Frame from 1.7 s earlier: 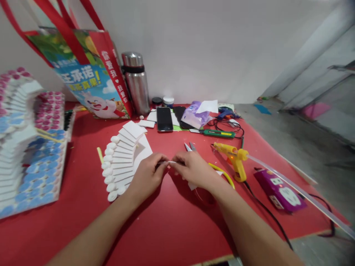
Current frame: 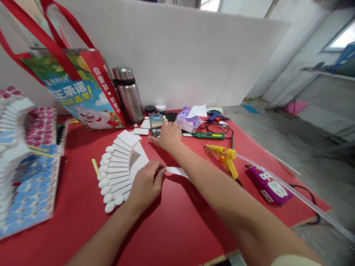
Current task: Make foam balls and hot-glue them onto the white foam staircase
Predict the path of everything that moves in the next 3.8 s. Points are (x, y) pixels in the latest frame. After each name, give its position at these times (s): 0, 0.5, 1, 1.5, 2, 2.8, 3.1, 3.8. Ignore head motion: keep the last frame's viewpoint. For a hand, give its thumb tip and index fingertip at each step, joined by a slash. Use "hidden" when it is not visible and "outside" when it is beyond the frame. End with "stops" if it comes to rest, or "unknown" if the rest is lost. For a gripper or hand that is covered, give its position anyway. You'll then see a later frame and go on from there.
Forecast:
white tissue paper piece: (180, 172) (181, 174) (194, 187) (196, 184) (193, 184) (196, 185) (193, 191) (189, 184)
left hand: (164, 168)/(166, 172) (162, 169)/(163, 172) (162, 164)/(161, 168) (164, 167)/(165, 171) (163, 164)/(165, 163) (165, 170)/(162, 179) (164, 168)/(162, 175) (160, 167)/(160, 171)
right hand: (149, 136)/(166, 124) (150, 141)/(165, 133) (160, 168)/(170, 171) (167, 167)/(173, 170) (166, 164)/(173, 166) (167, 168)/(171, 169) (167, 166)/(171, 167) (164, 164)/(166, 168)

